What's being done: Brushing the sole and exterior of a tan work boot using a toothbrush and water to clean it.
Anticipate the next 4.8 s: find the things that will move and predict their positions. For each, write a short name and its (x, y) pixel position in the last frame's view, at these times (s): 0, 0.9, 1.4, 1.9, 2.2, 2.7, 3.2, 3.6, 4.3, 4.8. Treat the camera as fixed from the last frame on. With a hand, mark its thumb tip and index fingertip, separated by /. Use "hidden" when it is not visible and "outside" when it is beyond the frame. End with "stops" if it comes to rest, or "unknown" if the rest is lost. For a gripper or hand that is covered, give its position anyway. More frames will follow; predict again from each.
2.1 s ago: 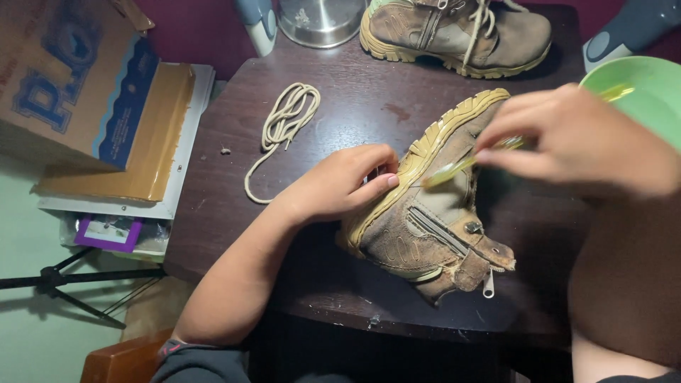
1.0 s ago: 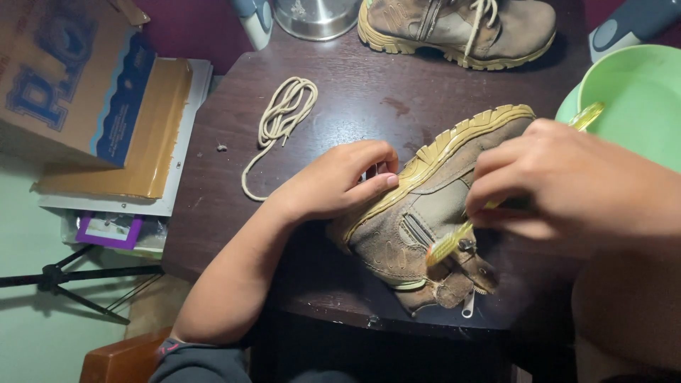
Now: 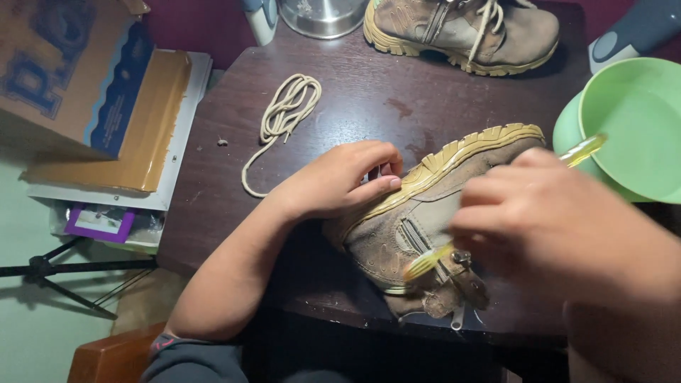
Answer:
unlaced tan work boot: (428, 216) (423, 203) (427, 217) (423, 217) (426, 216) (427, 214) (420, 200) (427, 216) stops
yellow toothbrush: (498, 211) (437, 236) (526, 173) (497, 178) (496, 164) (526, 162) (429, 214) (534, 153) (550, 138) (445, 180)
right hand: (466, 250)/(473, 249) (411, 274)/(410, 269) (471, 200)/(476, 193) (449, 205)/(451, 203) (449, 198)/(458, 191) (471, 183)/(474, 174) (406, 239)/(398, 232) (500, 162)/(503, 157) (520, 140)/(527, 138) (422, 201)/(424, 201)

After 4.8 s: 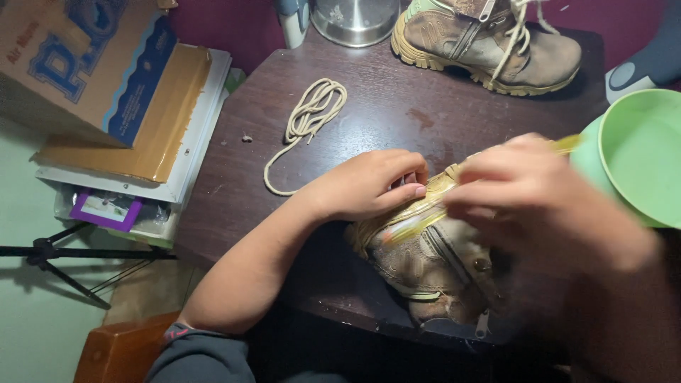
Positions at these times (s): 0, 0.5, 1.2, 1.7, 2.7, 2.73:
yellow toothbrush: (479, 189) (502, 186) (555, 177) (546, 177) (586, 167) (582, 169)
right hand: (454, 208)/(456, 208) (470, 210)/(472, 210) (513, 190)/(510, 184) (497, 195)/(495, 190) (573, 175)/(545, 168) (577, 175)/(548, 169)

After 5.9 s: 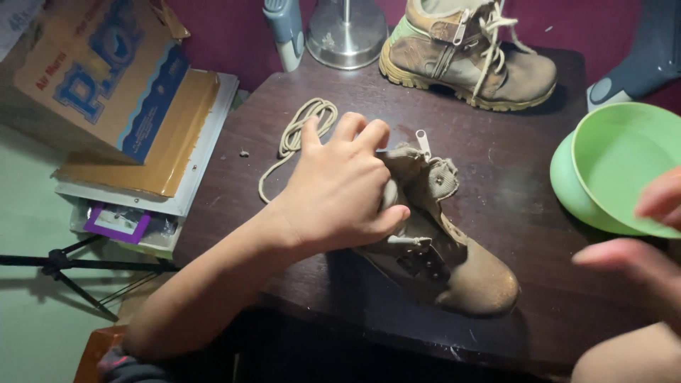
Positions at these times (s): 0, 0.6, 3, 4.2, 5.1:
unlaced tan work boot: (431, 234) (422, 185) (407, 170) (404, 175) (395, 171)
yellow toothbrush: hidden (485, 243) (640, 173) (484, 159) (456, 232)
left hand: (408, 212)/(367, 194) (452, 222)/(439, 214) (369, 146)/(377, 82) (395, 181)/(383, 91) (374, 159)/(376, 86)

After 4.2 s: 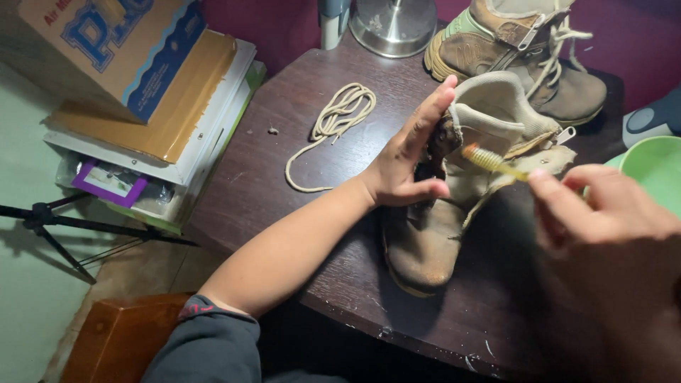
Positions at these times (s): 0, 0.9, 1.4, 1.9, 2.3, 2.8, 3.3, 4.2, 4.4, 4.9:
yellow toothbrush: (537, 181) (500, 252) (506, 182) (526, 169) (498, 174) (521, 138) (482, 131) (580, 103) (585, 114) (588, 191)
left hand: (446, 191)/(451, 95) (430, 166)/(442, 88) (437, 165)/(442, 87) (442, 163)/(448, 90) (438, 168)/(448, 91) (433, 162)/(444, 88) (437, 169)/(452, 98) (439, 168)/(481, 128) (454, 175)/(477, 132) (456, 119)/(484, 121)
right hand: (546, 190)/(537, 177) (500, 263)/(473, 225) (491, 181)/(487, 173) (535, 215)/(520, 152) (496, 165)/(496, 179) (502, 146)/(544, 140) (477, 161)/(505, 144) (521, 135)/(553, 136) (518, 139)/(526, 119) (590, 204)/(580, 167)

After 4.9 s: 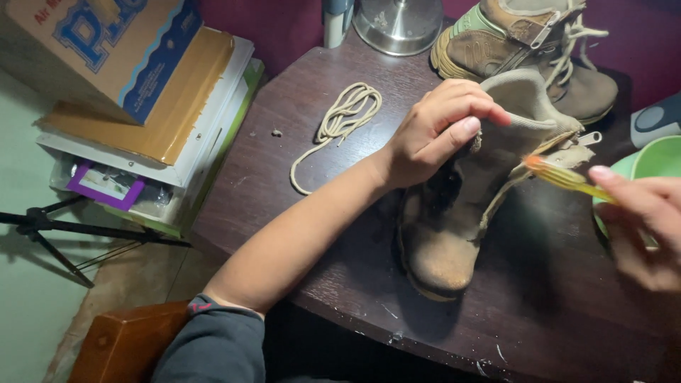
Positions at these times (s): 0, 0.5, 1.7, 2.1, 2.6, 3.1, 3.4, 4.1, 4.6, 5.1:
yellow toothbrush: (606, 195) (538, 222) (578, 193) (528, 267) (560, 191) (582, 151) (537, 235) (532, 236) (539, 212) (580, 177)
left hand: (474, 122)/(502, 123) (476, 155)/(503, 125) (477, 140)/(498, 121) (472, 132)/(492, 117) (473, 126)/(492, 115) (480, 121)/(493, 117) (481, 117)/(495, 116) (484, 114)/(491, 106) (479, 118)/(491, 111) (478, 119)/(479, 109)
right hand: (608, 207)/(599, 170) (533, 222)/(496, 207) (598, 214)/(571, 183) (523, 288)/(479, 246) (555, 191)/(535, 179) (604, 175)/(582, 149) (553, 261)/(496, 220) (533, 240)/(488, 215) (537, 221)/(505, 200) (587, 184)/(575, 174)

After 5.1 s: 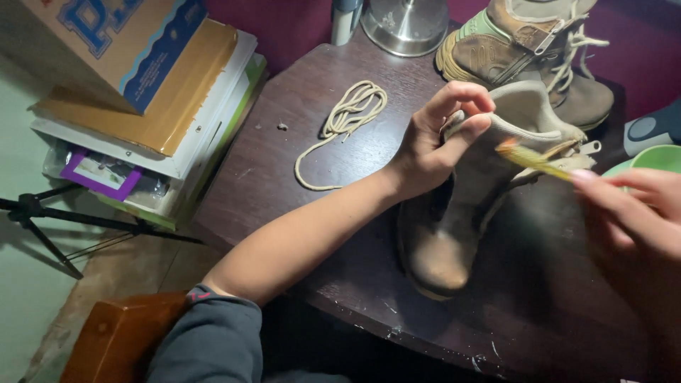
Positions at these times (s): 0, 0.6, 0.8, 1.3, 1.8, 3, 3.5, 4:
unlaced tan work boot: (473, 188) (473, 198) (475, 193) (476, 191) (479, 193) (490, 195) stops
yellow toothbrush: (580, 181) (547, 250) (573, 231) (525, 236) (583, 170) hidden outside (673, 202)
left hand: (485, 121)/(487, 111) (516, 171)/(512, 146) (508, 133)/(500, 130) (502, 125)/(495, 127) (508, 133)/(501, 139) (506, 133)/(499, 140) (512, 134)/(499, 141) (512, 133)/(500, 140)
right hand: (587, 188)/(576, 178) (546, 272)/(536, 238) (598, 277)/(578, 228) (532, 241)/(500, 223) (604, 173)/(583, 163) unknown

